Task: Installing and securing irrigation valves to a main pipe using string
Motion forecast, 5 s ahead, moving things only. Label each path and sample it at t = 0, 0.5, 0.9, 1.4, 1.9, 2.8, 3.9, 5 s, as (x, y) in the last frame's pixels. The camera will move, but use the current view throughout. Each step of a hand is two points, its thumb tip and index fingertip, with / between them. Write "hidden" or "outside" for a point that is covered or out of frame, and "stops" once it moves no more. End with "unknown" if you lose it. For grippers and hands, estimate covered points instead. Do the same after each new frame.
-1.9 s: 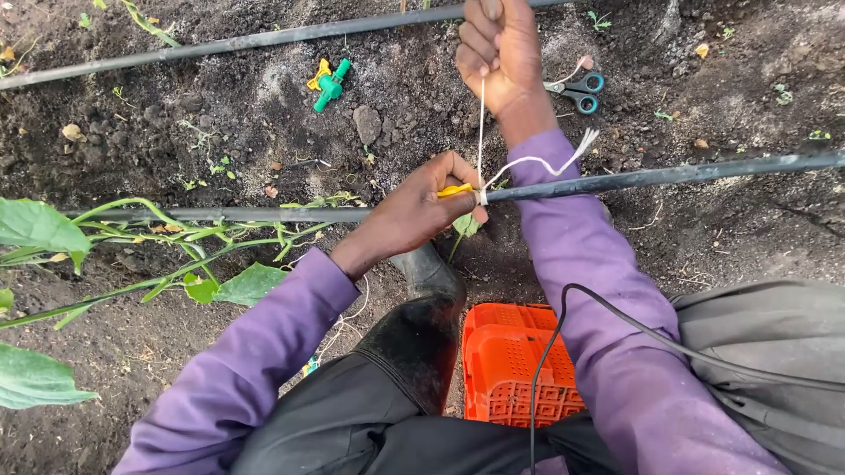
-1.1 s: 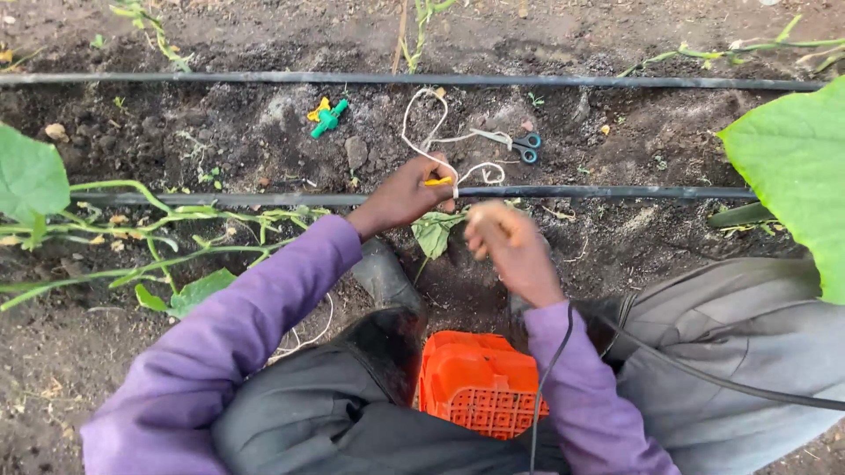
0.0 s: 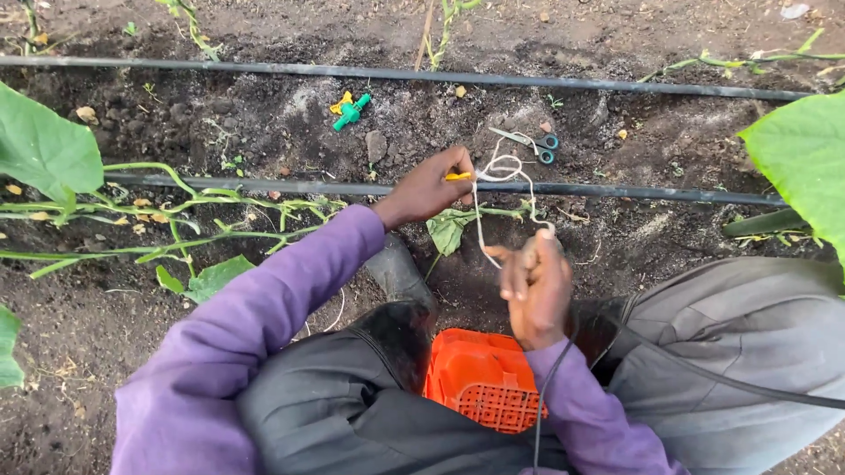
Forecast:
white string: (486, 224) (491, 252) (494, 254) (476, 190) (480, 196) (469, 193) (468, 187) (461, 173)
black irrigation pipe: (561, 189) (569, 182) (567, 185) (614, 188) (568, 186) (556, 179) (543, 180) (541, 176)
right hand: (547, 238)/(528, 275) (496, 341)/(492, 363) (522, 383)/(521, 310) (504, 155)/(498, 156) (485, 212)/(472, 221) (449, 221)/(445, 224) (461, 130)/(477, 152) (447, 77)/(465, 102)

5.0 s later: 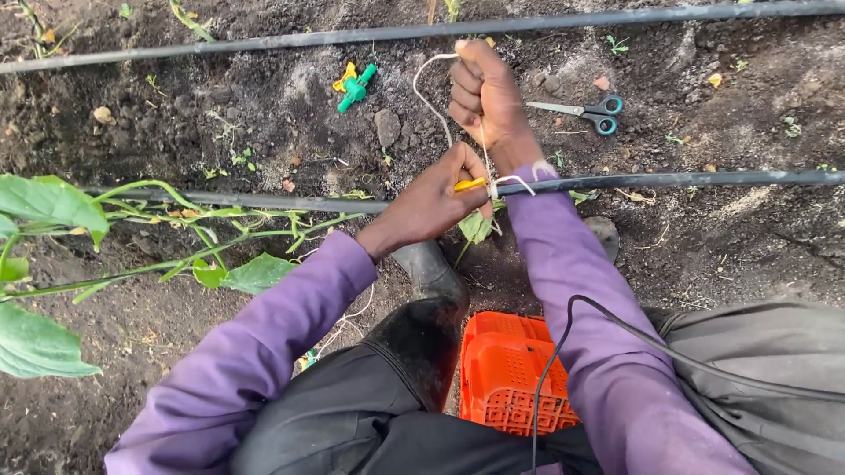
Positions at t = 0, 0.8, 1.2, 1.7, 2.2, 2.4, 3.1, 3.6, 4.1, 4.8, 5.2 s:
white string: (487, 158) (493, 153) (502, 163) (483, 192) (513, 162) (509, 187) (531, 163) (534, 157) (530, 149) (508, 165) (526, 161)
green valve with yellow handle: (470, 186) (470, 183) (474, 174) (475, 175) (476, 169) (477, 172) (478, 172) (477, 172) (473, 160) (476, 166) (475, 176)
black irrigation pipe: (581, 182) (579, 186) (598, 183) (660, 201) (620, 192) (614, 192) (610, 190) (604, 193) (605, 176) (614, 185) (609, 202)
left hand: (486, 193)/(483, 184) (492, 189)/(485, 185) (501, 183)/(492, 178) (497, 186)/(490, 179) (496, 179)/(494, 177) (501, 185)/(493, 177) (502, 184)/(484, 179) (508, 178)/(491, 178) (510, 166)/(492, 167) (500, 176)/(490, 178) (503, 186)/(489, 183)
right hand: (458, 46)/(484, 77) (483, 18)/(503, 62) (508, 112)/(484, 131) (538, 199)/(519, 211) (499, 187)/(479, 209) (547, 220)/(519, 246) (526, 198)/(511, 219) (522, 141)/(512, 151) (508, 183)/(500, 207) (464, 251)/(456, 276) (501, 205)/(486, 226)

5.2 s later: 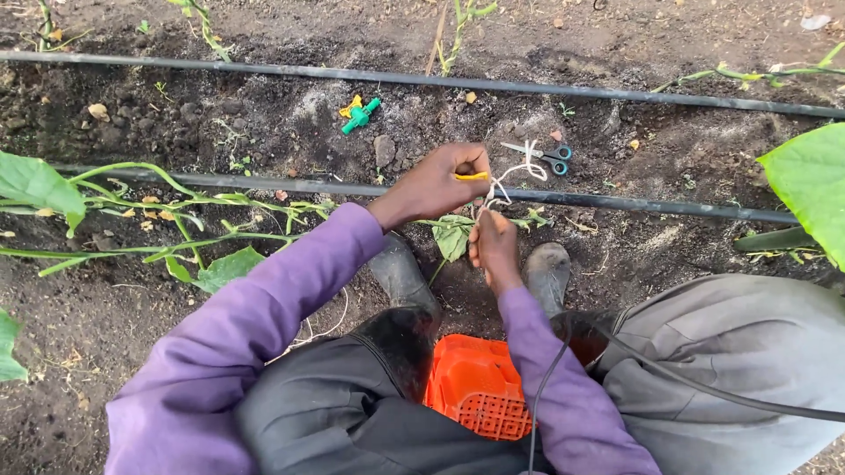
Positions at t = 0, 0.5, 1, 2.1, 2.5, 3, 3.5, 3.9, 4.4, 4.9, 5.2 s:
white string: (506, 178) (511, 197) (503, 200) (497, 199) (496, 191) (500, 189) (511, 177) (494, 193) (506, 201) (519, 137) (521, 145)
black irrigation pipe: (574, 199) (569, 201) (560, 185) (563, 185) (557, 186) (569, 191) (582, 189) (594, 198) (593, 200) (598, 200) (601, 201)
right hand: (483, 214)/(471, 231) (469, 136)/(482, 152) (494, 114)/(488, 130) (477, 71)/(491, 102) (483, 53)/(497, 94) (516, 91)/(504, 109) (489, 252)/(476, 252) (496, 146)/(498, 135) (527, 199)/(481, 154) (540, 202)/(490, 164) (539, 200)/(492, 164)

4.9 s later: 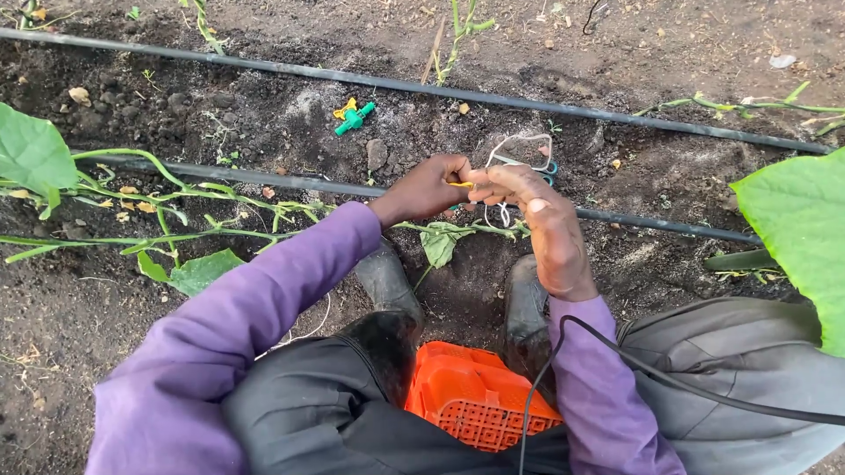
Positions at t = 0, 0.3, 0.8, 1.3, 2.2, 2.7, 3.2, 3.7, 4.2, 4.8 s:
white string: (515, 148) (517, 155) (510, 158) (512, 158) (491, 200) (489, 199) (488, 198) (484, 204) (482, 209) (497, 196)
green valve with yellow handle: (459, 186) (459, 186) (457, 189) (458, 188) (460, 186) (459, 187) (461, 186) (462, 187) (461, 190) (456, 205)
black irrigation pipe: (584, 214) (586, 215) (587, 215) (590, 216) (601, 217) (575, 211) (564, 210) (564, 211) (564, 211) (563, 235)
left hand: (476, 197)/(470, 191) (474, 196)/(468, 191) (477, 197)/(468, 191) (478, 198)/(469, 192) (477, 201)/(470, 195) (477, 201)/(471, 195) (476, 197)/(470, 193) (478, 200)/(474, 202) (470, 202)/(477, 201) (454, 167)/(468, 157)
right hand: (532, 211)/(485, 172) (532, 209)/(487, 172) (529, 209)/(486, 174) (531, 203)/(490, 174) (537, 175)/(502, 156) (496, 147)/(478, 164) (523, 232)/(497, 257) (495, 228)/(492, 243) (499, 227)/(494, 242) (500, 261)/(487, 235)

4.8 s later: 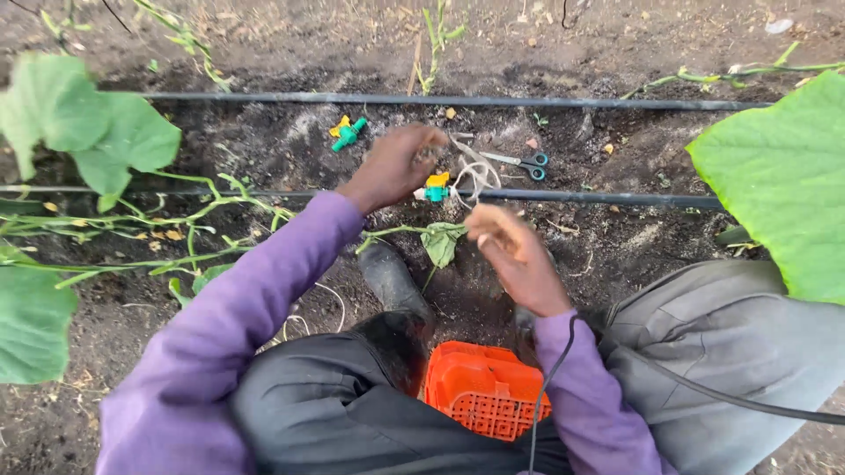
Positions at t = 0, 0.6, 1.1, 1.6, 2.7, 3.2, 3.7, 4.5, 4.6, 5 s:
left hand: (433, 161)/(445, 149) (487, 306)/(498, 312) (470, 305)/(478, 305) (470, 302)/(476, 296) (476, 312)/(481, 311) (480, 302)/(474, 307) (485, 303)/(472, 307) (478, 306)/(483, 305) (483, 313)/(487, 309) (474, 292)/(482, 295)
right hand: (481, 241)/(466, 218) (505, 302)/(431, 297) (491, 298)/(430, 309) (487, 301)/(430, 311) (492, 315)/(423, 304) (482, 312)/(417, 306) (478, 304)/(418, 299) (485, 310)/(426, 304) (481, 308)/(427, 309) (466, 306)/(435, 316)

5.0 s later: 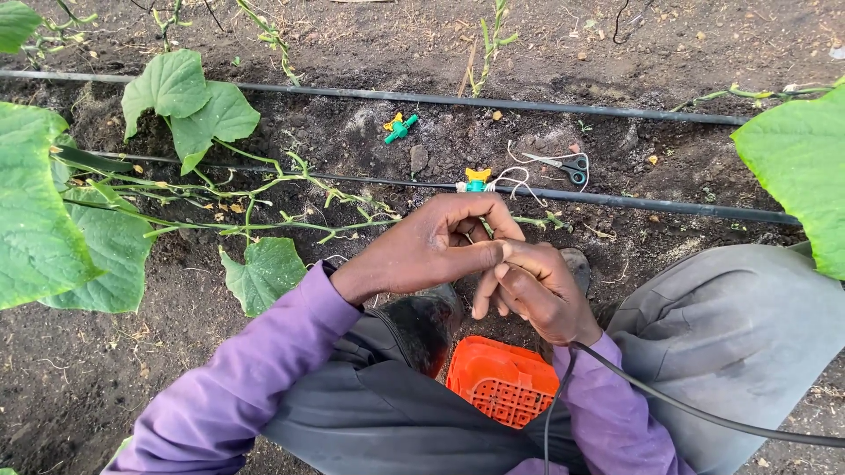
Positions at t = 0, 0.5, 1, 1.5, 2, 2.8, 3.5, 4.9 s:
right hand: (498, 269)/(469, 277) (489, 264)/(470, 282) (484, 260)/(469, 283) (509, 269)/(457, 246) (525, 258)/(462, 251) (521, 255)/(464, 262) (518, 248)/(465, 274) (519, 261)/(474, 271)

